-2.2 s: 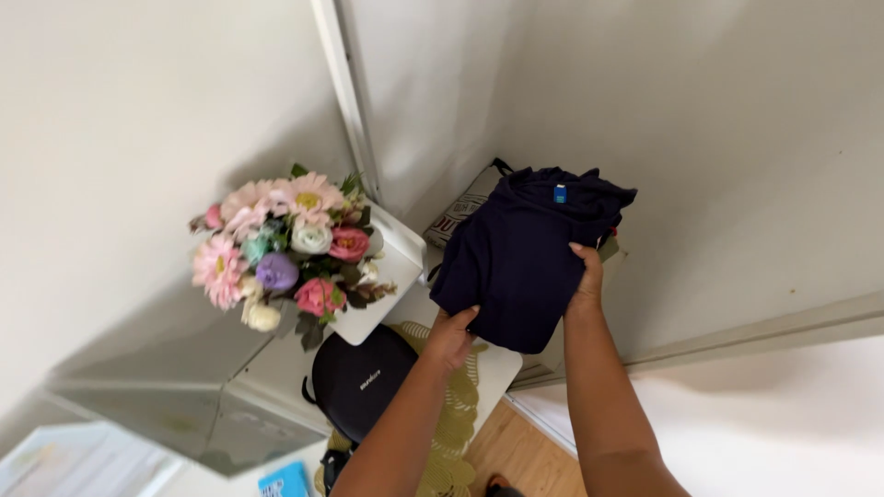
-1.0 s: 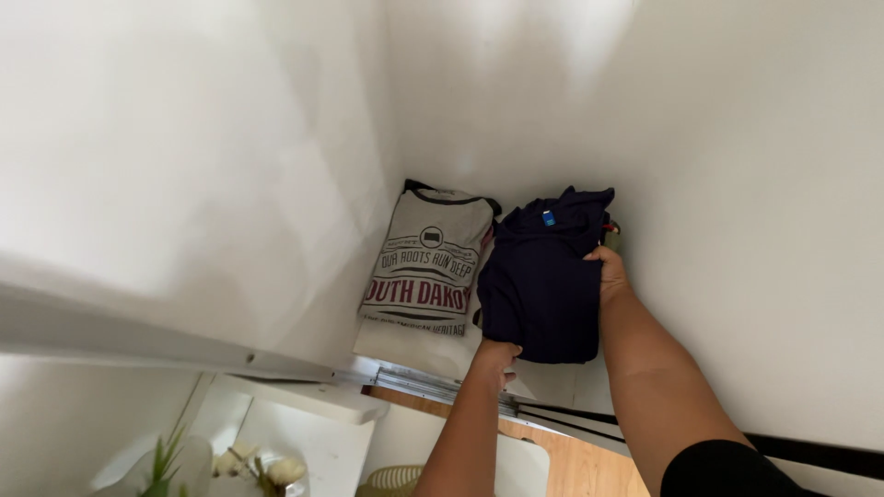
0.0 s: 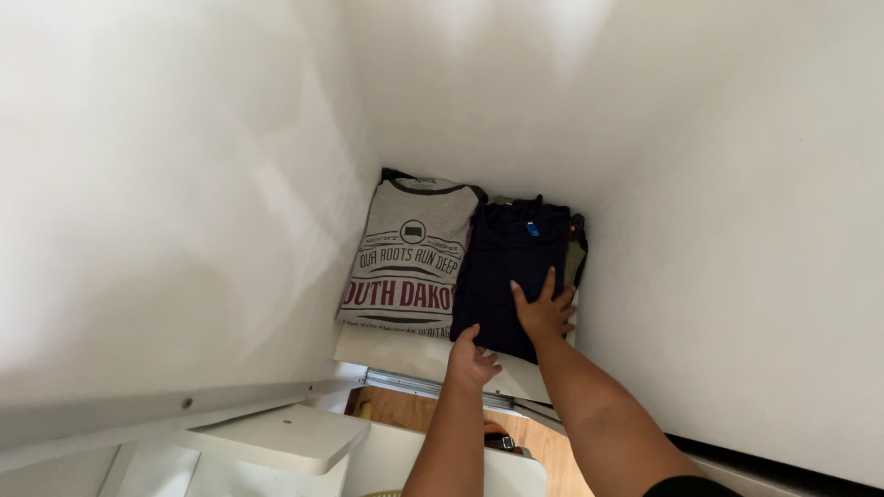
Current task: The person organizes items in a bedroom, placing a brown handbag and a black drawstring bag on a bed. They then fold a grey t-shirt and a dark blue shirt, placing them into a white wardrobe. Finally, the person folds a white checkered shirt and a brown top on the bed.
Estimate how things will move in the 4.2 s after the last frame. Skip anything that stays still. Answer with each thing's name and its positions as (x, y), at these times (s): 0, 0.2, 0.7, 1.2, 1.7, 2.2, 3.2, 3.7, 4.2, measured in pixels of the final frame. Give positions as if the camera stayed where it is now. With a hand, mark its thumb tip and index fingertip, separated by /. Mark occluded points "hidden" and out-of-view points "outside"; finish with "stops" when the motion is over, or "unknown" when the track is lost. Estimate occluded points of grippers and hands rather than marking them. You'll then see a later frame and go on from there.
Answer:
folded dark blue shirt stack: (515, 280) (520, 278) (521, 275) (373, 291) (373, 291) (373, 291) (373, 291) (373, 291) hidden
left hand: (476, 326)/(476, 335) (484, 324)/(484, 331) (478, 331)/(474, 340) (442, 336)/(422, 327) (357, 402)/(345, 369) outside/(193, 481) outside outside unknown
right hand: (512, 284)/(555, 268) (532, 292)/(576, 299) (558, 293)/(565, 273) (480, 311)/(488, 288) (397, 371)/(408, 336) (294, 459)/(289, 408) outside outside outside

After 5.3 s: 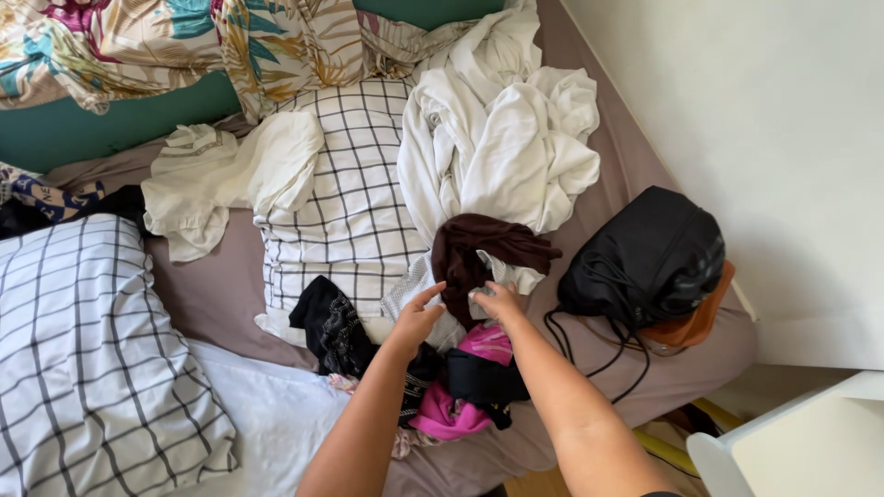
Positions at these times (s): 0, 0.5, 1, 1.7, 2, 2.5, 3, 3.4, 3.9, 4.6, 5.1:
white checkered shirt: (470, 290) (481, 297) (588, 344) (528, 392) (487, 396) (472, 452) (510, 411) (491, 406) (459, 412) (465, 264) (438, 289)
brown top: (479, 248) (479, 248) (435, 257) (360, 354) stops
left hand: (444, 308)/(444, 284) (465, 301)/(456, 281) (382, 257)/(379, 253) (510, 416)/(515, 379) (465, 337)/(478, 326) (525, 416)/(528, 387) (522, 416)/(523, 407) (489, 356)/(505, 352) (366, 302)/(370, 327) (340, 301)/(346, 305) (366, 356)/(353, 334)
right hand: (472, 295)/(488, 281) (504, 300)/(503, 294) (755, 367)/(762, 374) (648, 364)/(657, 353) (675, 390)/(700, 354) (523, 427)/(538, 376) (589, 392)/(649, 353) (505, 424)/(537, 396) (622, 443)/(622, 428) (654, 404)/(644, 413) (556, 426)/(552, 421)

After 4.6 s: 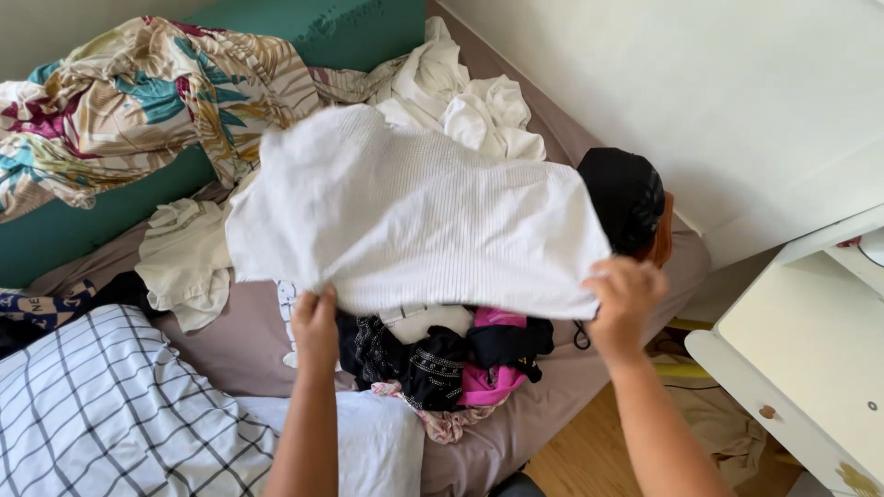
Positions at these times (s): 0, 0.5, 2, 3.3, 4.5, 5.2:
white checkered shirt: (421, 221) (412, 274) (411, 245) (427, 287) (419, 304) (423, 311)
left hand: (329, 289)/(335, 292) (365, 351)/(348, 337) (296, 285)/(290, 293) (404, 233)/(407, 212) (394, 283)/(393, 278) (382, 275)/(387, 260)
right hand: (591, 279)/(585, 288) (544, 358)/(540, 355) (559, 284)/(562, 287) (509, 250)/(505, 226) (556, 307)/(555, 300) (552, 318)/(581, 325)

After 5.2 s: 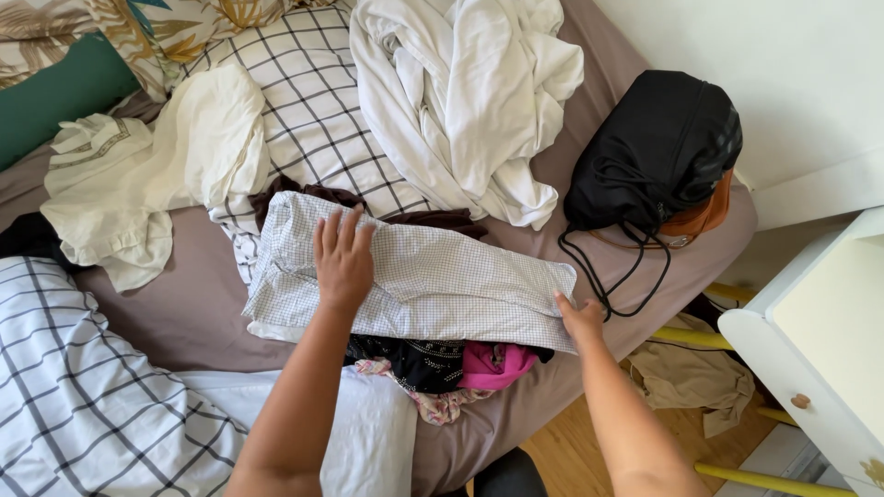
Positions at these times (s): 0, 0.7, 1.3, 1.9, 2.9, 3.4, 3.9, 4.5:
white checkered shirt: (412, 280) (423, 274) (367, 287) (342, 279) (351, 274) (360, 275) (389, 270) (472, 292)
left hand: (363, 242)/(369, 224) (408, 276)/(402, 237) (343, 269)/(352, 254) (347, 284)/(313, 259) (387, 282)/(387, 259) (340, 303)/(342, 279) (409, 268)/(388, 253) (402, 241)/(419, 247)
right hand: (556, 292)/(586, 300) (588, 293)/(588, 285) (416, 284)/(443, 222) (389, 286)/(384, 273) (441, 267)/(452, 251) (443, 281)/(441, 271) (452, 278)/(459, 240) (503, 363)/(484, 367)

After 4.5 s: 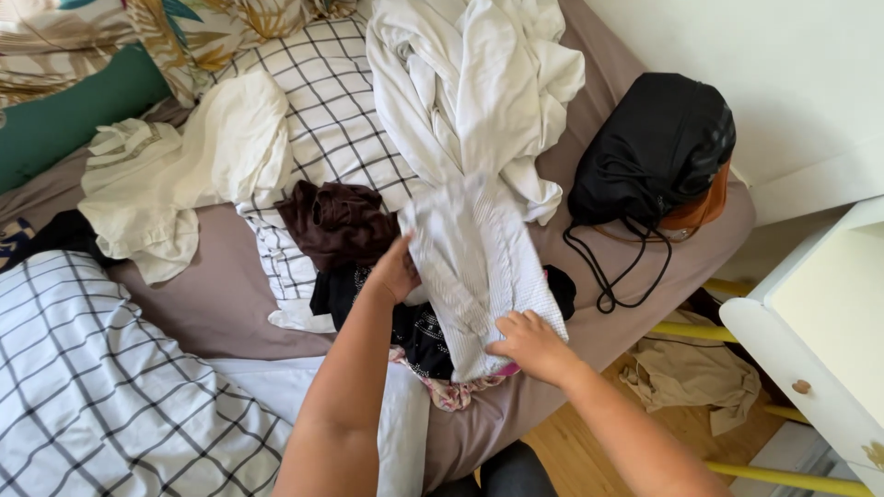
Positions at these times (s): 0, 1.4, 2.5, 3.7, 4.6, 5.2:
white checkered shirt: (478, 276) (431, 93) (444, 94) stops
brown top: (338, 225) (338, 225) (457, 271) (576, 321) (550, 352) (471, 310)
left hand: (410, 231)/(426, 238) (354, 109)/(335, 94) (323, 256)/(277, 224) (430, 335)/(423, 312) (461, 336)/(451, 318) (293, 211)/(294, 187)
right hand: (508, 349)/(490, 353) (473, 180)/(448, 162) (591, 256)/(600, 263) (789, 216)/(788, 204) (707, 216)/(702, 204) (730, 235)/(712, 217)

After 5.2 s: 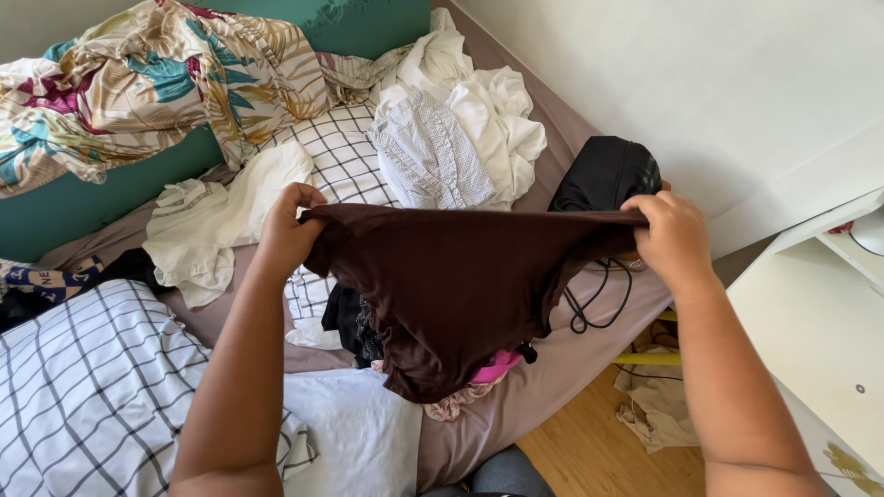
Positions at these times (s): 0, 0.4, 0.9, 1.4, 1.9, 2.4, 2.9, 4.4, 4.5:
brown top: (449, 283) (465, 279) (477, 277) (471, 257) (457, 295) (447, 290) (435, 283) (440, 268) (438, 264)
left hand: (319, 222)/(321, 204) (321, 219)/(330, 222) (314, 254)/(345, 229) (247, 226)/(258, 214) (339, 215)/(334, 212) (362, 222)/(344, 203) (398, 413)/(405, 372) (355, 367)/(370, 357) (356, 369)/(372, 349)
right hand: (640, 228)/(625, 217) (640, 221)/(629, 213) (650, 262)/(639, 244) (656, 231)/(673, 209) (570, 196)/(568, 197) (533, 232)/(542, 217) (524, 405)/(512, 362) (574, 341)/(575, 322) (574, 347)/(579, 328)

